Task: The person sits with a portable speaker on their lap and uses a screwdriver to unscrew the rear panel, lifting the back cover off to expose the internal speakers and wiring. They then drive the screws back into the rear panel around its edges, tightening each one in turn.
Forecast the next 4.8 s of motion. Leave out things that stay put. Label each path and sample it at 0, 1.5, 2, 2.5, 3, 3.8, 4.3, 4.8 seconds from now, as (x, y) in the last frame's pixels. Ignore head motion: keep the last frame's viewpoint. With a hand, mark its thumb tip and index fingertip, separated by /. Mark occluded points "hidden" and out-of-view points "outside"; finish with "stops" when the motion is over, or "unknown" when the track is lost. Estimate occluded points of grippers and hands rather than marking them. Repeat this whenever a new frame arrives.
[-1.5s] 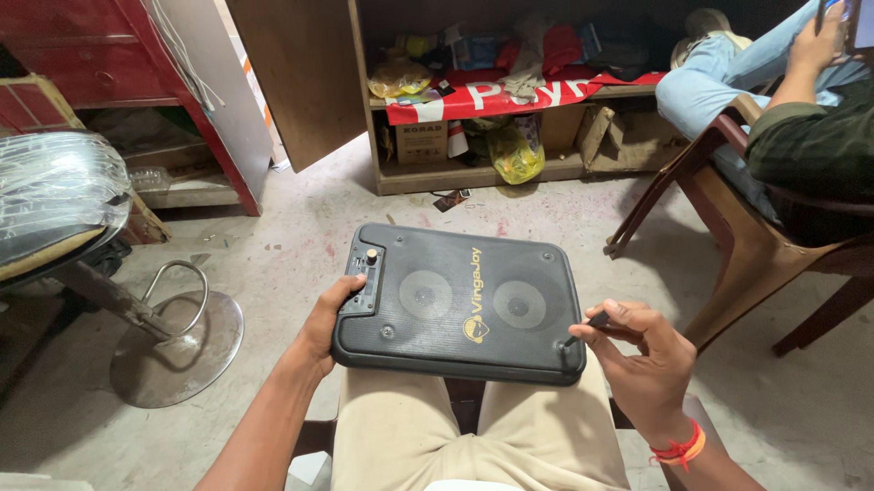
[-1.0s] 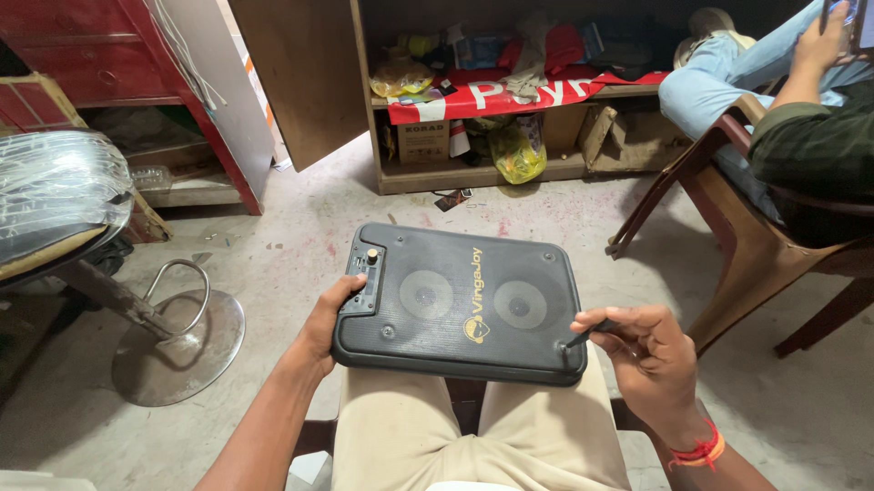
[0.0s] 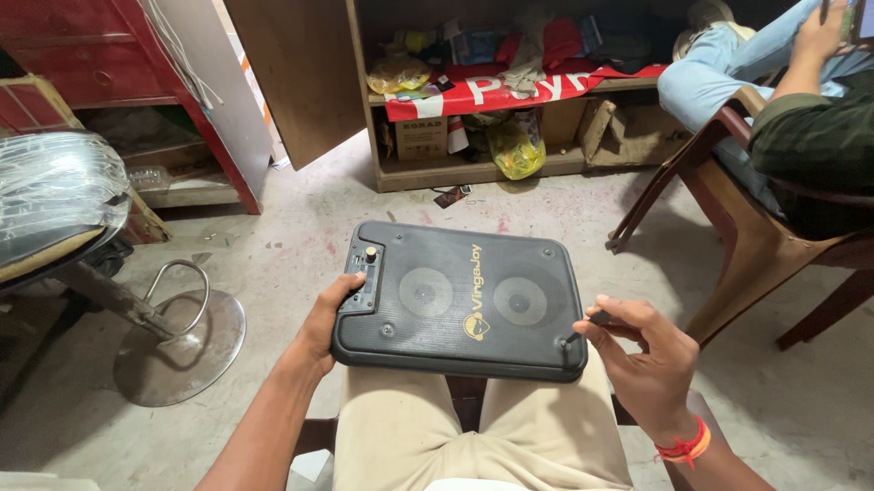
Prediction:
black screwdriver: (591, 323) (588, 323) (585, 326) (586, 326) (585, 327) (589, 326) (599, 325) (596, 212)
right hand: (583, 325)/(601, 300) (597, 331)/(604, 281) (593, 330)/(602, 306) (600, 326)/(602, 304) (590, 332)/(599, 303) (598, 327)/(605, 300) (605, 324)/(618, 296) (601, 204)/(633, 182)

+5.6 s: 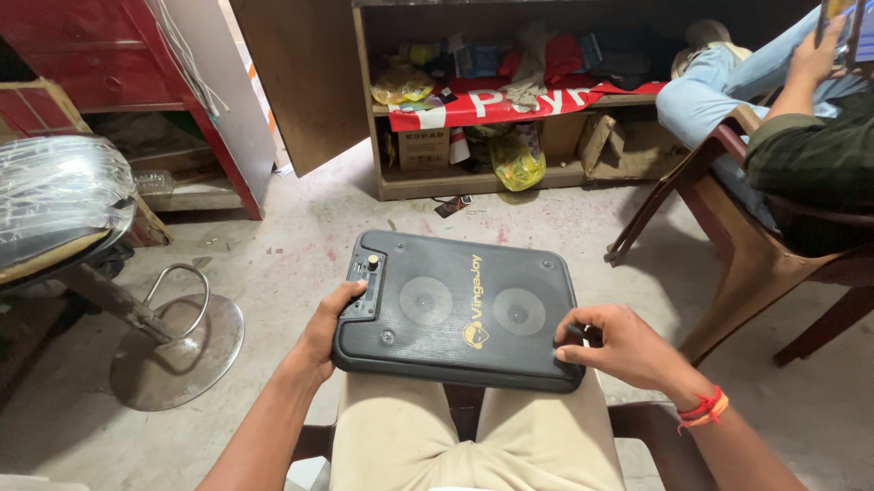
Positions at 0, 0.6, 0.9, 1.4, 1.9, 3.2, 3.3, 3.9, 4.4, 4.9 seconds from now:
black screwdriver: (589, 333) (589, 333) (589, 335) (590, 335) (589, 337) (606, 220) (593, 209) (569, 236) (556, 240) (554, 245)
right hand: (563, 354)/(565, 348) (569, 351)/(567, 350) (568, 353)/(566, 352) (568, 355)/(571, 350) (564, 353)/(570, 348) (616, 205)/(622, 177) (606, 192)/(621, 169) (578, 221)/(595, 205) (564, 215)/(568, 209) (574, 200)/(553, 213)

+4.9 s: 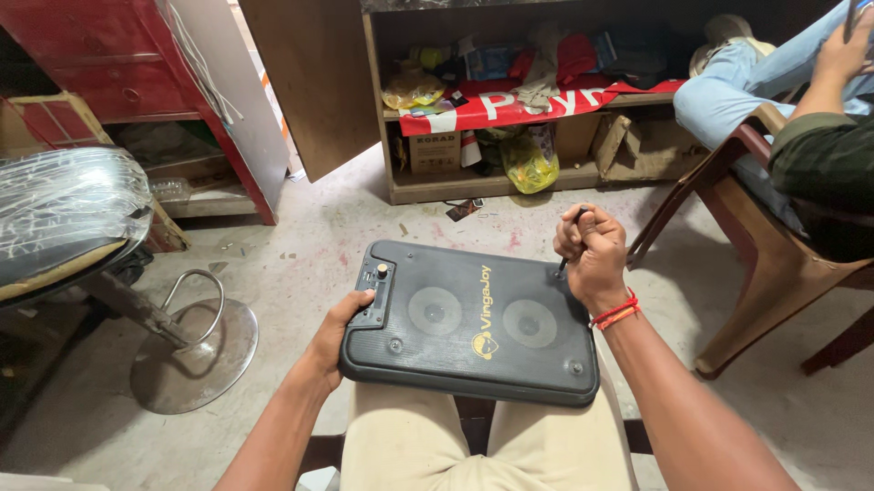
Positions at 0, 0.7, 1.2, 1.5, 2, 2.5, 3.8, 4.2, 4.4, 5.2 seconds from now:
right hand: (589, 202)/(567, 215) (589, 202)/(578, 196) (574, 224)/(600, 204) (582, 220)/(600, 210) (582, 220)/(591, 211) (588, 223)/(593, 211) (560, 236)/(584, 212) (579, 224)/(592, 207) (582, 227)/(586, 209) (602, 206)/(585, 204)

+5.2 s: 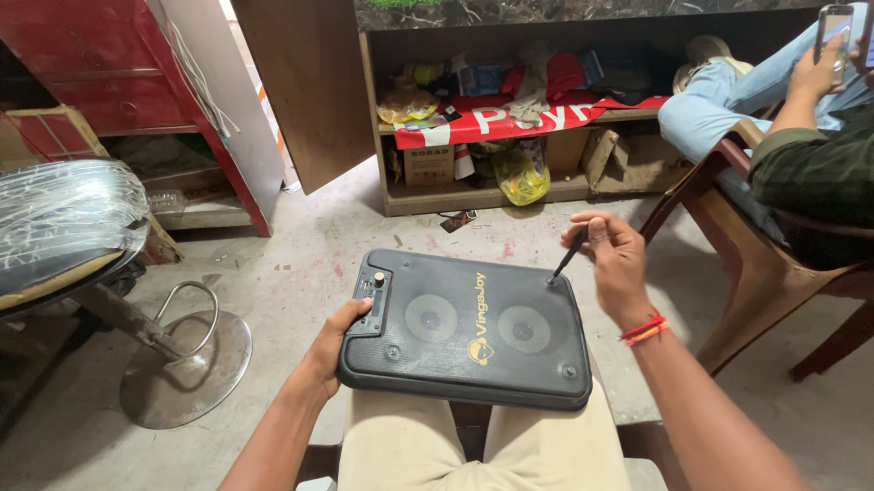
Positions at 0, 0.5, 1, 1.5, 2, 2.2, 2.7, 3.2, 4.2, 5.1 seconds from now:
right hand: (590, 220)/(574, 218) (584, 210)/(585, 240) (587, 202)/(587, 229) (595, 200)/(580, 228) (581, 205)/(586, 235) (586, 203)/(573, 226) (575, 205)/(586, 238) (614, 198)/(586, 223) (615, 195)/(583, 227) (592, 195)/(581, 223)

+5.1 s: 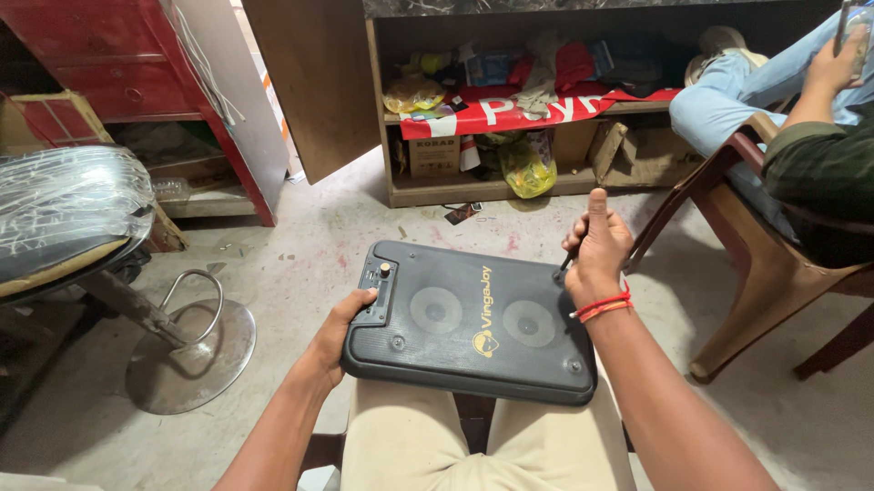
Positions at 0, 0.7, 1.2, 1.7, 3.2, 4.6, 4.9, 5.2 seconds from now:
right hand: (599, 187)/(588, 215) (581, 198)/(594, 232) (605, 195)/(577, 224) (590, 200)/(598, 236) (605, 198)/(587, 215) (570, 217)/(583, 215) (566, 226)/(587, 215) (581, 225)/(579, 222)

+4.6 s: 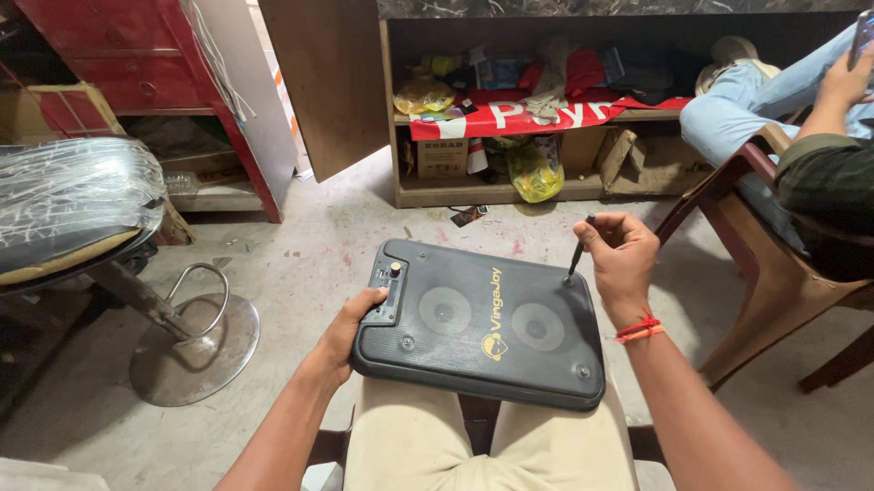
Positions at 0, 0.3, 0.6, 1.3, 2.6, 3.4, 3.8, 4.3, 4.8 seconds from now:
right hand: (577, 222)/(590, 221) (573, 232)/(595, 221) (588, 230)/(586, 227) (586, 237)/(611, 219) (594, 241)/(595, 223) (594, 241)/(593, 212) (581, 242)/(591, 209) stops

